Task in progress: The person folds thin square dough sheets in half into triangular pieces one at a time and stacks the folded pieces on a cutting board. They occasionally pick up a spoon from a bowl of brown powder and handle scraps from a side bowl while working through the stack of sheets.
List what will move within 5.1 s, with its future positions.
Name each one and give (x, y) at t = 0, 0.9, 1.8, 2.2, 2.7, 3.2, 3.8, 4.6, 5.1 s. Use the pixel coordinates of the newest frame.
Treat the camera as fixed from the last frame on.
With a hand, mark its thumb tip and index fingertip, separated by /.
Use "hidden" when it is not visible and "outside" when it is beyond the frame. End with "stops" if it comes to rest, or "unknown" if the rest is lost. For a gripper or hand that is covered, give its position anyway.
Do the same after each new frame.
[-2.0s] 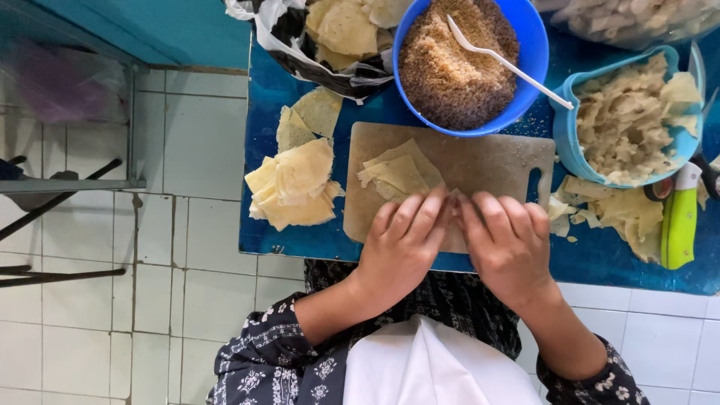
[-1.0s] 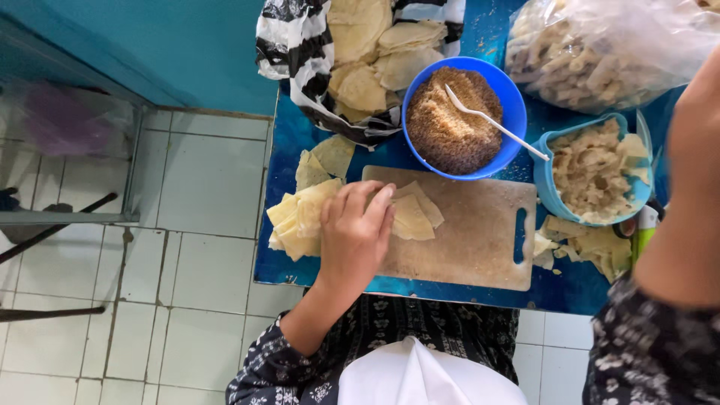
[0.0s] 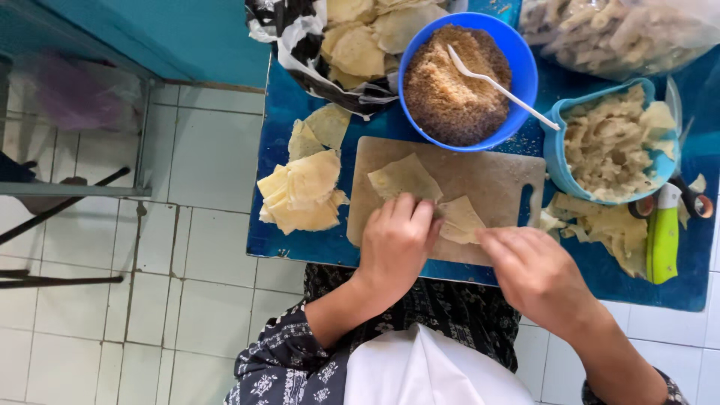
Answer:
white plastic spoon: (499, 88) (510, 71) (571, 116) (504, 243) (498, 251) (526, 155) (530, 76) (514, 84) (514, 84)
left hand: (438, 222)/(430, 212) (444, 222)/(452, 197) (438, 220)/(439, 191) (431, 226)/(432, 196) (431, 224)/(434, 195) (441, 220)/(451, 195) (442, 220)/(450, 199) (436, 225)/(441, 220) (441, 228)/(450, 216)
right hand: (500, 259)/(484, 235) (544, 61)/(524, 70) (626, 124)/(598, 133) (544, 260)/(527, 248) (523, 272)/(517, 261) (602, 146)/(561, 143) (584, 64)/(579, 74) (483, 218)/(487, 208) (468, 232)/(464, 221)

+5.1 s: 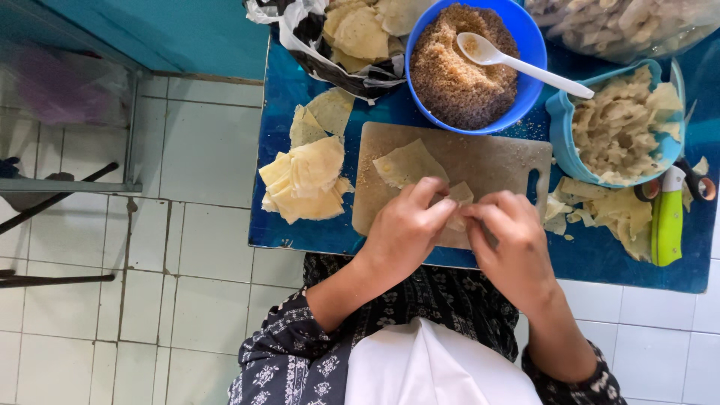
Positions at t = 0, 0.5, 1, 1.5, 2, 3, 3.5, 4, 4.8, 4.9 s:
thin dough wrapper: (459, 204) (459, 202) (463, 203) (461, 208) (454, 210) (466, 208) (465, 185) hidden hidden hidden
thin dough wrapper: (408, 164) (408, 164) (408, 164) (408, 164) (408, 164) (408, 164) (408, 164) (408, 164) (482, 200) (486, 201)
left hand: (443, 217)/(453, 205) (438, 222)/(445, 210) (447, 211)/(451, 208) (450, 218)/(444, 213) (435, 213)/(437, 185) (448, 221)/(457, 196) (410, 185)/(399, 141) (389, 160)/(387, 147) (455, 213)/(466, 197) (457, 215)/(468, 195)
right hand: (470, 221)/(466, 209) (466, 216)/(472, 215) (461, 224)/(467, 214) (463, 223)/(467, 215) (458, 226)/(460, 215) (469, 222)/(472, 200) (476, 195)/(484, 183) (659, 67)/(676, 33) (511, 209)/(509, 191) (591, 161)/(594, 129)

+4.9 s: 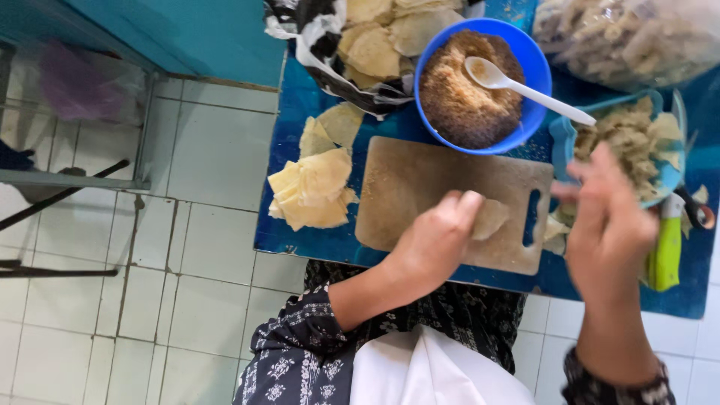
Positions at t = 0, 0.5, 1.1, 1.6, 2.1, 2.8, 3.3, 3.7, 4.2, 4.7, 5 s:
white plastic spoon: (526, 91) (525, 78) (563, 93) (504, 241) (471, 264) (519, 97) stops
thin dough wrapper: (488, 218) (457, 223) (457, 214) (447, 218) (449, 217) (455, 221) (454, 223) (450, 225) (451, 217) stops
left hand: (459, 229)/(471, 211) (439, 215)/(449, 189) (442, 197)/(445, 171) (419, 212)/(418, 187) (419, 216)/(422, 192) (434, 221)/(438, 202) (442, 231)/(435, 219) (432, 227)/(438, 211) (419, 250)/(434, 229) (436, 226)/(439, 222) (428, 235)/(432, 227)
right hand: (593, 184)/(597, 153) (553, 82)/(556, 76) (610, 92)/(588, 93) (543, 252)/(531, 241) (481, 291)/(480, 285) (567, 134)/(578, 117) (476, 233)/(481, 233) (461, 231)/(468, 221) (458, 238)/(460, 233) (459, 229)/(463, 223) (456, 238)/(457, 229)

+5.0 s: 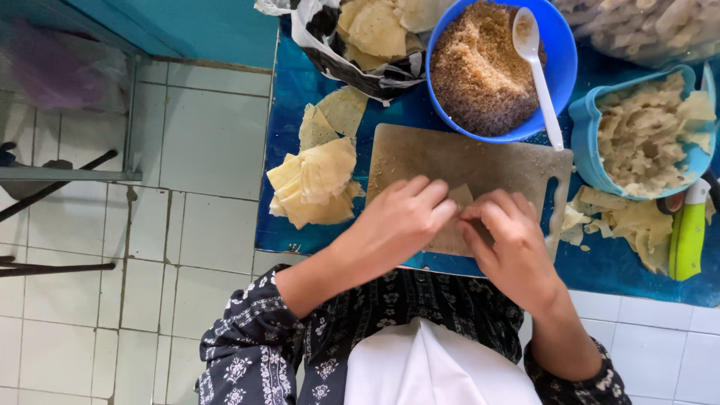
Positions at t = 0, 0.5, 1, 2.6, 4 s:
left hand: (435, 224)/(438, 215) (434, 199)/(432, 188) (442, 237)/(451, 196) (297, 205)/(283, 185) (424, 196)/(428, 155)
right hand: (463, 226)/(465, 216) (452, 230)/(455, 217) (462, 229)/(470, 199) (559, 97)/(595, 60) (441, 217)/(456, 205)

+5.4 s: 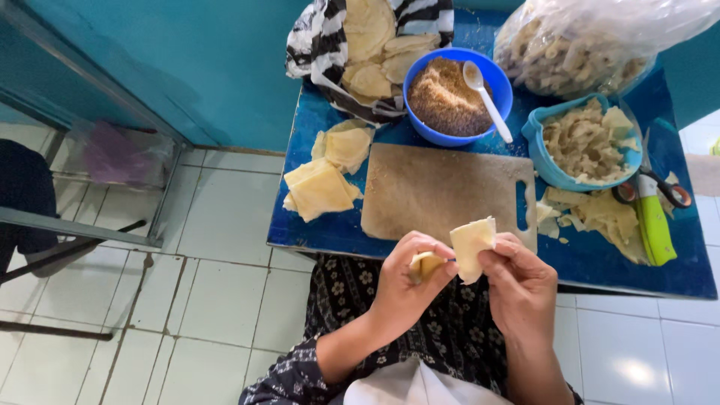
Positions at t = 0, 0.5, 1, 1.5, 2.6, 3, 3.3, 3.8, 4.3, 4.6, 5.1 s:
small bunch of dough sheets: (425, 266) (427, 279) (389, 269) (411, 287) (388, 223) (396, 240) (402, 244) (417, 261) (434, 271) (418, 258) (419, 221)
thin fan-shaped dough sheet: hidden hidden (461, 266) (431, 252) (428, 176) stops
thin fan-shaped dough sheet: hidden hidden hidden hidden (425, 215) (438, 220) (454, 244) (458, 256) (462, 248) (456, 252) (446, 227)
left hand: (453, 265)/(443, 254) (453, 276)/(449, 268) (392, 254)/(391, 248) (433, 276)/(443, 264) (404, 209)/(406, 184) (408, 222)/(417, 204) (428, 237)/(433, 232) (445, 261)/(441, 248) (435, 261)/(440, 237) (443, 252)/(438, 243) (435, 214)/(432, 208)
right hand: (488, 259)/(490, 243) (471, 282)/(468, 273) (491, 269)/(477, 265) (461, 304)/(448, 288) (447, 215)/(441, 210) (456, 236)/(458, 227) (461, 247)/(456, 227) (468, 258)/(460, 242) (482, 244)/(460, 239) (476, 242)/(463, 232) (463, 208)/(462, 200)

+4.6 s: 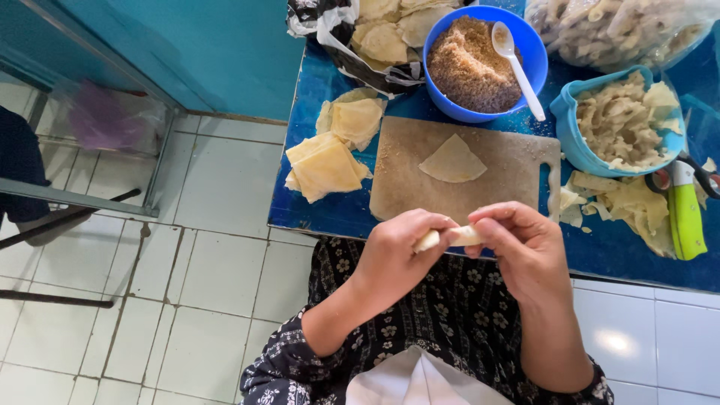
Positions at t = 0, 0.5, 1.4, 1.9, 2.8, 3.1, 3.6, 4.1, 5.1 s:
small bunch of dough sheets: (426, 241) (429, 202) (431, 177) (428, 188) (444, 232) (429, 231) (412, 220) (429, 205) (424, 219)
thin fan-shaped dough sheet: (466, 235) (456, 210) (452, 167) stops
thin fan-shaped dough sheet: hidden hidden hidden hidden hidden (456, 232) (444, 214) (459, 206) (465, 185)
left hand: (453, 236)/(449, 226) (447, 195)/(444, 187) (439, 174)/(430, 161) (398, 172)/(446, 148) (458, 234)/(465, 181) (422, 213)/(441, 183) (432, 229)/(438, 210) (443, 205)/(435, 194) (425, 209)/(438, 163)
right hand: (488, 225)/(474, 214) (476, 188)/(474, 180) (463, 166)/(467, 162) (431, 209)/(435, 198) (460, 240)/(457, 231) (489, 220)/(472, 208) (445, 265)/(444, 247) (478, 207)/(480, 202) (445, 214)/(438, 212)

